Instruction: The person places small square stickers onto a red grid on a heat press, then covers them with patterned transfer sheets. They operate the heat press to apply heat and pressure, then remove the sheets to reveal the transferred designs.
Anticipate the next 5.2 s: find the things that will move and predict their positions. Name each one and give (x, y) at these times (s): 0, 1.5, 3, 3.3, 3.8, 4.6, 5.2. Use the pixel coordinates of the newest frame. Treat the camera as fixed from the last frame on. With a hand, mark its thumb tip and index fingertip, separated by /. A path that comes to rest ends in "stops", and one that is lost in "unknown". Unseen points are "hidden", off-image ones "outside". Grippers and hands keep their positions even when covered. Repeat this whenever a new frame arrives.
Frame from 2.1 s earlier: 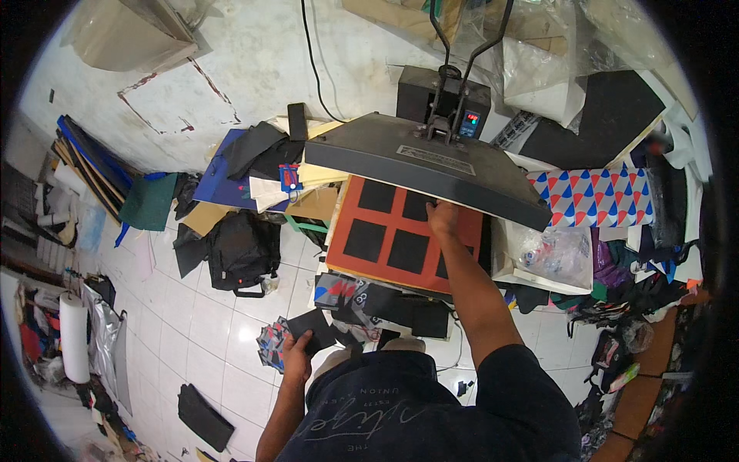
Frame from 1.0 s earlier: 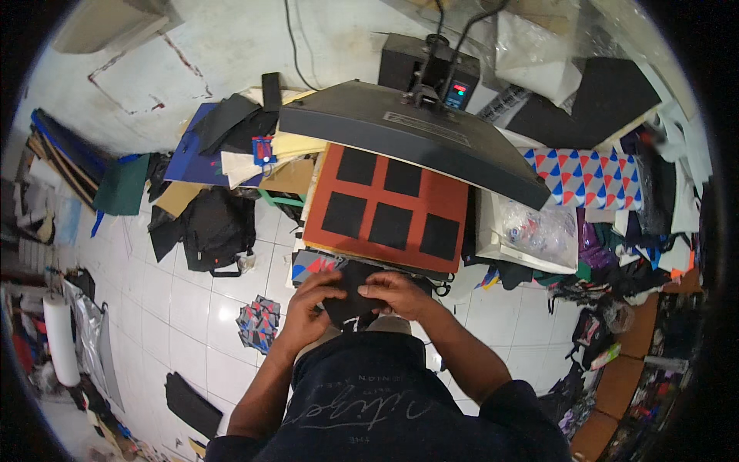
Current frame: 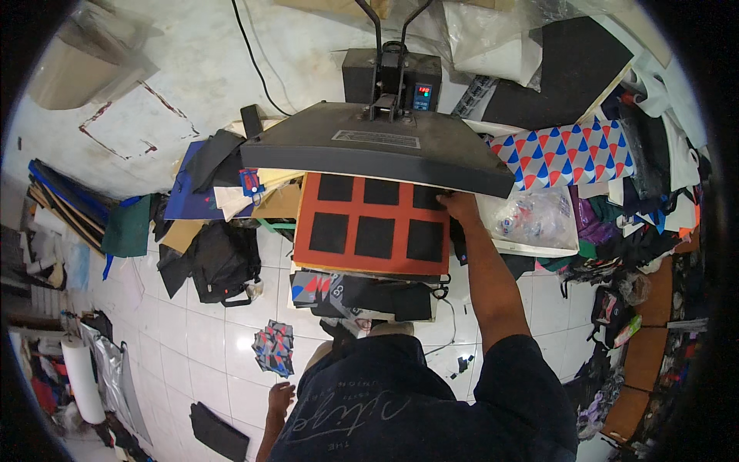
bunch of small stickers: hidden hidden hidden hidden (495, 227) (503, 221) (507, 216)
left hand: (294, 387)/(290, 383) (317, 405)/(317, 403) (363, 386)/(363, 385) (377, 408)/(370, 405) (363, 372)/(358, 371) (365, 379)/(361, 378) (376, 331)/(375, 326)
right hand: (439, 198)/(446, 187) (468, 383)/(474, 384) (497, 236)/(500, 217) (498, 236)/(501, 220) (496, 232)/(498, 222) (504, 222)/(506, 216) (507, 217)/(505, 215)

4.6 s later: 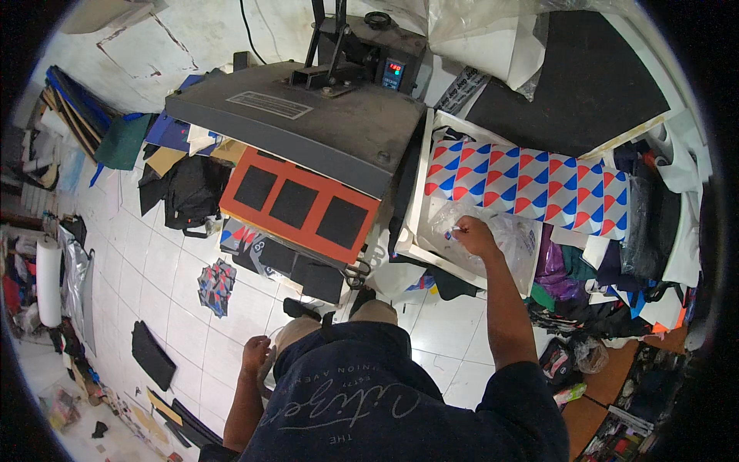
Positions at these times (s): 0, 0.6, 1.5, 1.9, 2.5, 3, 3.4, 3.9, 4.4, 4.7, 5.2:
bunch of small stickers: (453, 232) (441, 227) (209, 290) (204, 290) (217, 270) (215, 253) (213, 250) (199, 250) stops
small blue square sticker: hidden hidden hidden hidden hidden (212, 234) (229, 223) (263, 201) stops
left hand: (267, 340)/(267, 339) (270, 297)/(275, 291) (204, 272)/(220, 275) (202, 272)/(212, 273) (218, 254)/(223, 252) (220, 238)/(223, 239) (219, 237)/(223, 236) (203, 237)/(207, 239) stops
right hand: (454, 233)/(459, 228) (440, 228)/(441, 226) (213, 291)/(216, 283) (211, 273)/(213, 269) (222, 248)/(225, 244) (228, 239)/(234, 237) (243, 227)/(249, 229) (276, 203)/(284, 205) stops

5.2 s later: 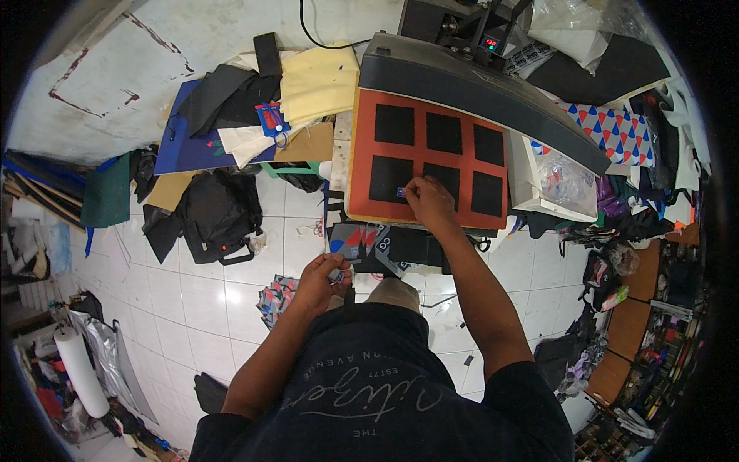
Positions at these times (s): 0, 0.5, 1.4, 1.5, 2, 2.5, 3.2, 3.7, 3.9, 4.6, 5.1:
bunch of small stickers: (336, 276) (336, 276) (341, 275) (340, 274) (357, 262) (386, 249) (413, 267) (414, 270) (414, 269) (419, 274) (395, 283)
small blue square sticker: hidden hidden hidden hidden hidden hidden (425, 249) (427, 253) (429, 253) (435, 230) (444, 199)
left hand: (339, 257)/(341, 259) (339, 258)/(341, 260) (344, 256)/(346, 260) (344, 257)/(347, 260) (357, 247)/(362, 244) (388, 242)/(392, 233) (413, 255)/(414, 249) (418, 256)/(414, 248) (419, 257)/(417, 248) (425, 261)/(423, 257) (397, 270)/(396, 266)
right hand: (408, 192)/(414, 190) (407, 192)/(414, 190) (423, 197)/(428, 193) (415, 198)/(420, 192) (393, 243)/(394, 238) (413, 243)/(409, 237) (430, 253)/(429, 252) (439, 260)/(437, 252) (441, 257)/(440, 249) (439, 231)/(439, 231) (444, 196)/(448, 194)

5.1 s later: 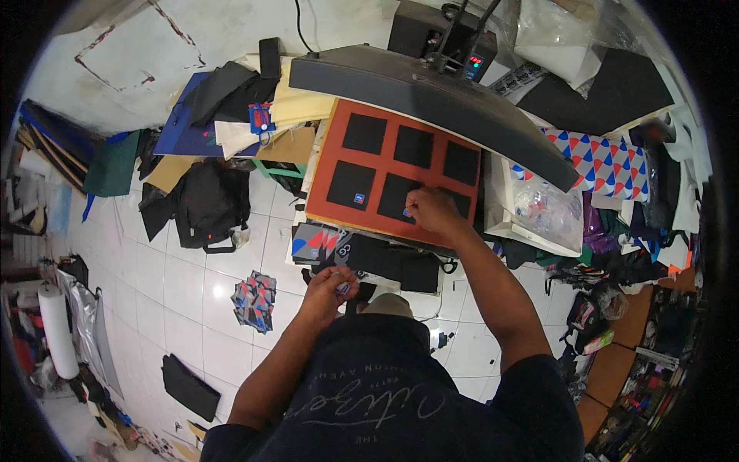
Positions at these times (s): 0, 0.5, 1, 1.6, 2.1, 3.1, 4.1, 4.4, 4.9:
right hand: (408, 210)/(413, 209) (416, 209)/(418, 209) (414, 208)/(417, 207) (418, 203)/(419, 202) (412, 217)/(415, 208) (413, 219)/(414, 209) (430, 213)/(433, 206) (389, 275)/(390, 266) (372, 303)/(373, 292)

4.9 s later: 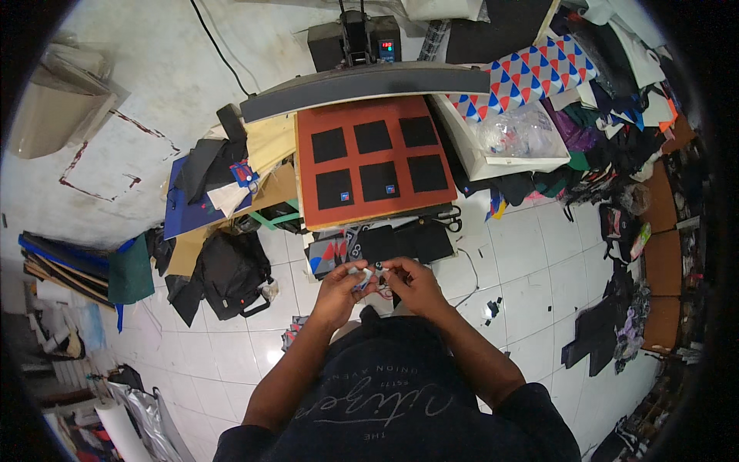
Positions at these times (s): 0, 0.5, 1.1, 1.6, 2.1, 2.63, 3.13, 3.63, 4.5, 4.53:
bunch of small stickers: (363, 278) (355, 312) (367, 297) (406, 267) (420, 270) (403, 281) (406, 286) (404, 286) stops
small blue square sticker: hidden (360, 309) (372, 284) (415, 247) (428, 237) (437, 182) stops
left hand: (362, 272)/(364, 264) (354, 303)/(356, 297) (368, 283)/(367, 276) (407, 254)/(406, 252) (422, 254)/(423, 255) (401, 266)/(403, 267) (403, 271)/(405, 272) (400, 270)/(405, 270) stops
right hand: (388, 276)/(386, 267) (365, 309)/(366, 302) (392, 285)/(390, 277) (418, 255)/(417, 252) (433, 238)/(430, 237) (438, 182)/(440, 180) stops

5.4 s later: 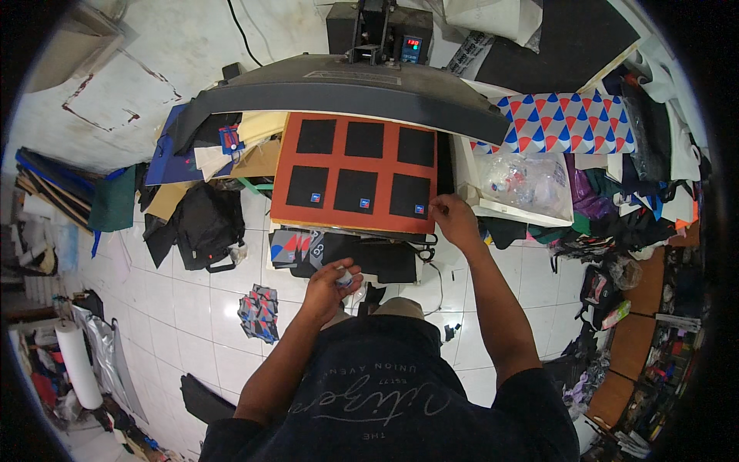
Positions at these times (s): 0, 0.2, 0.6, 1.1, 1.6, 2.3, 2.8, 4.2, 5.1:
bunch of small stickers: (344, 278) (343, 273) (342, 258) (349, 260) (305, 268) (243, 278) (247, 272) (287, 286) (262, 293)
small blue square sticker: hidden hidden hidden hidden hidden hidden (255, 263) (335, 177) (336, 146)
left hand: (340, 266)/(350, 262) (340, 262)/(348, 258) (338, 247)/(344, 242) (351, 254)/(354, 246) (321, 257)/(331, 251) (242, 265)/(253, 263) (245, 270)/(251, 262) (282, 272)/(285, 270) (259, 278)/(266, 277)
right hand: (433, 208)/(436, 204) (424, 213)/(428, 209) (380, 240)/(380, 234) (353, 251)/(353, 245) (325, 263)/(331, 258) (257, 277)/(256, 269) (258, 271)/(261, 264) (337, 177)/(343, 179) (335, 143)/(345, 143)

